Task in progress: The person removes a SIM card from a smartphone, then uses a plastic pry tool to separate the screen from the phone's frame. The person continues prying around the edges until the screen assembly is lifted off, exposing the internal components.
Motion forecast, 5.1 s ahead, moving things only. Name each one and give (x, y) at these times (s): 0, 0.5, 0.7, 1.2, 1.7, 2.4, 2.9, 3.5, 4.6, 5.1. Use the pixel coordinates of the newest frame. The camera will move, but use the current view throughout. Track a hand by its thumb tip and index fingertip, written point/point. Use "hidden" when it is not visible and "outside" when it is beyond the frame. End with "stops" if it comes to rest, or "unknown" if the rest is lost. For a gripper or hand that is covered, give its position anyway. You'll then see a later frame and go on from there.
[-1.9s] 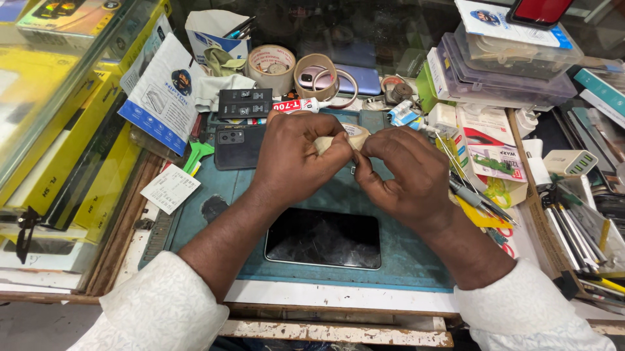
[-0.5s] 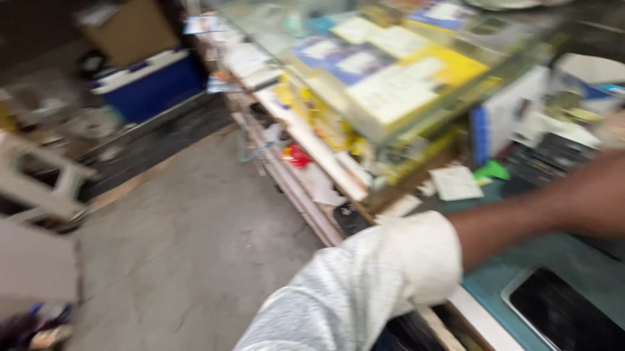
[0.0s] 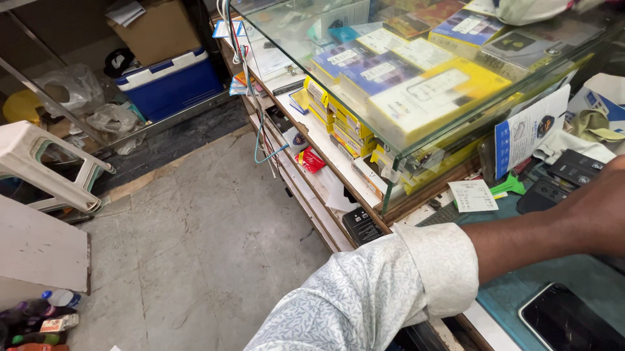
black smartphone screen assembly: (574, 322) (574, 322) (574, 322) (574, 322) (574, 322) (574, 322) (574, 322) (574, 322) outside outside
white phone back frame: (570, 325) (570, 325) (570, 325) (570, 325) (570, 325) (570, 325) (570, 325) (570, 325) outside outside

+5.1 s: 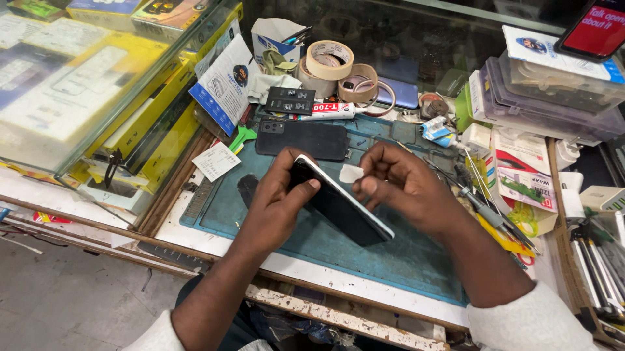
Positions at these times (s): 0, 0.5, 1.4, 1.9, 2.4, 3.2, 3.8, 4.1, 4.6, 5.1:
black smartphone screen assembly: (342, 203) (369, 205) (370, 205) (371, 206) (371, 207) (370, 207) (370, 213) (368, 213) (367, 208) (365, 208)
white phone back frame: (347, 196) (375, 203) (376, 203) (377, 204) (377, 205) (372, 206) (374, 212) (370, 211) (371, 206) (369, 206)
small white pry piece: (351, 174) (382, 178) (382, 177) (383, 176) (383, 178) (372, 177) hidden hidden hidden hidden
left hand: (317, 183)/(313, 170) (360, 167)/(362, 154) (368, 176)/(367, 149) (374, 177)/(367, 152) (372, 180)/(364, 154) (371, 183)/(361, 162) (372, 191)/(369, 160) (374, 187)/(365, 162) (363, 177)/(360, 160) (364, 180)/(357, 161)
right hand: (363, 187)/(366, 176) (397, 177)/(391, 175) (383, 183)/(390, 178) (381, 185)/(390, 179) (380, 194)/(392, 178) (375, 190)/(357, 177) (372, 178)/(364, 186) (361, 179)/(362, 190) (374, 175)/(367, 184) (370, 182)/(370, 195)

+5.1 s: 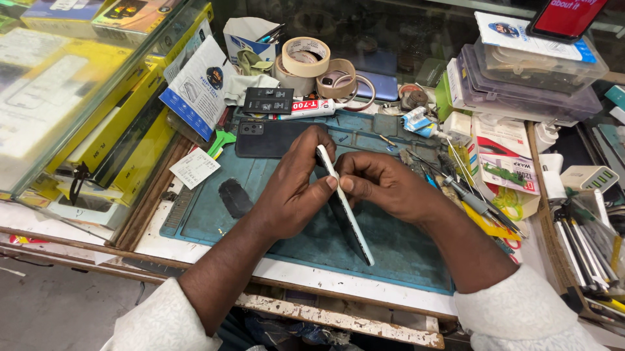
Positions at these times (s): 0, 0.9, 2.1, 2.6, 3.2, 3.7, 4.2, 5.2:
left hand: (336, 180)/(329, 161) (346, 192)/(336, 160) (343, 187)/(333, 160) (342, 183)/(332, 156) (338, 182)/(327, 154) (335, 165)/(329, 149) (333, 160)/(331, 148) (336, 166)/(328, 127)
right hand: (344, 181)/(346, 194) (339, 177)/(340, 186) (339, 175)/(340, 198) (338, 175)/(337, 198) (344, 183)/(341, 197) (354, 173)/(347, 182) (347, 184)/(351, 186) (347, 202)/(331, 166)

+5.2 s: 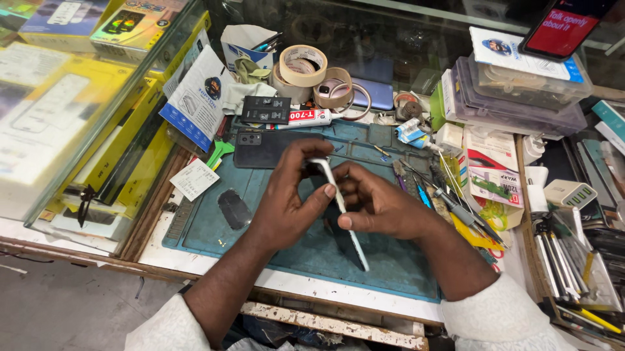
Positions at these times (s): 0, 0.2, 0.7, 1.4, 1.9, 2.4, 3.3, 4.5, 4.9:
black smartphone screen assembly: (339, 214) (336, 196) (330, 187) (339, 202) (337, 205) (335, 207) (340, 218) (338, 223) (341, 225)
white phone back frame: (345, 214) (341, 194) (353, 175) (365, 192) (368, 196) (365, 189) (335, 204) (338, 208) (342, 209)
left hand: (332, 188)/(325, 149) (341, 200)/(321, 140) (343, 219)/(333, 140) (337, 233)/(355, 161) (338, 235)/(353, 154) (338, 235)/(356, 159) (341, 243)/(379, 181) (341, 251)/(335, 193) (343, 250)/(344, 192)
right hand: (343, 221)/(327, 182) (338, 216)/(337, 162) (369, 198)/(348, 161) (367, 210)/(347, 185) (373, 203)/(355, 181) (370, 205)/(356, 186) (379, 209)/(380, 203) (397, 227)/(369, 214) (396, 231)/(369, 216)

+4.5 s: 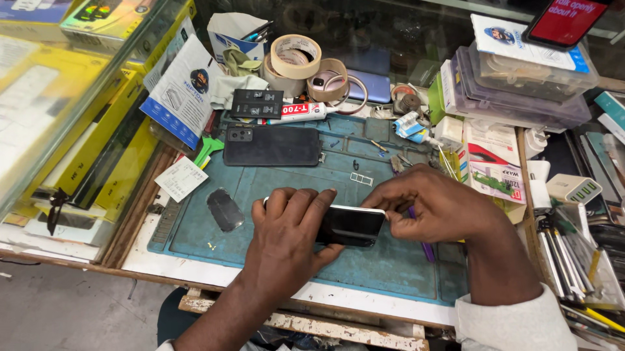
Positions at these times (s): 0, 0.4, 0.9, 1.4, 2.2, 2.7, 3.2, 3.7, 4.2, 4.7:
black smartphone screen assembly: (334, 223) (337, 225) (347, 227) (344, 223) (339, 204) (329, 202) (326, 206) (315, 208) (314, 218) (314, 236)
white phone back frame: (334, 207) (338, 208) (359, 216) (358, 212) (345, 191) (336, 188) (329, 185) (309, 187) (316, 209) (314, 230)
left hand: (338, 252)/(331, 192) (339, 251)/(340, 191) (333, 251)/(352, 211) (333, 247)/(352, 214) (332, 237)/(315, 142) (339, 239)/(308, 149) (336, 237)/(303, 158) (313, 196)/(294, 163) (300, 204)/(283, 181) (296, 254)/(294, 230)
right hand: (396, 227)/(367, 214) (395, 231)/(366, 215) (400, 239)/(374, 229) (391, 230)/(392, 228) (394, 235)/(381, 224) (383, 233)/(384, 227) (365, 219)/(347, 204) (340, 221)/(325, 197) (338, 241)/(333, 214) (370, 232)/(358, 210)

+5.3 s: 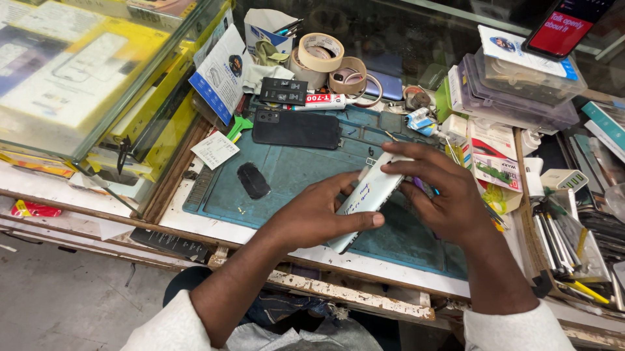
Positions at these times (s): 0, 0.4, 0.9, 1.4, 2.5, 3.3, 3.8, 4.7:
black smartphone screen assembly: (369, 203) (361, 178) (349, 173) (349, 173) (364, 177) (371, 185) (386, 203) (387, 231)
white phone back frame: (365, 198) (360, 174) (346, 173) (346, 173) (332, 167) (297, 159) (287, 161) (287, 162)
left hand: (378, 221)/(362, 171) (357, 185)/(361, 157) (343, 169)/(359, 158) (344, 170)/(351, 156) (321, 158)/(348, 161) (277, 162)/(310, 143) (267, 165)/(301, 144) (267, 167)/(302, 146)
right hand: (400, 189)/(387, 168) (377, 168)/(382, 112) (360, 164)/(371, 110) (351, 160)/(369, 123) (385, 145)/(383, 121) (386, 160)/(388, 129) (412, 214)/(434, 180) (425, 231)/(414, 214)

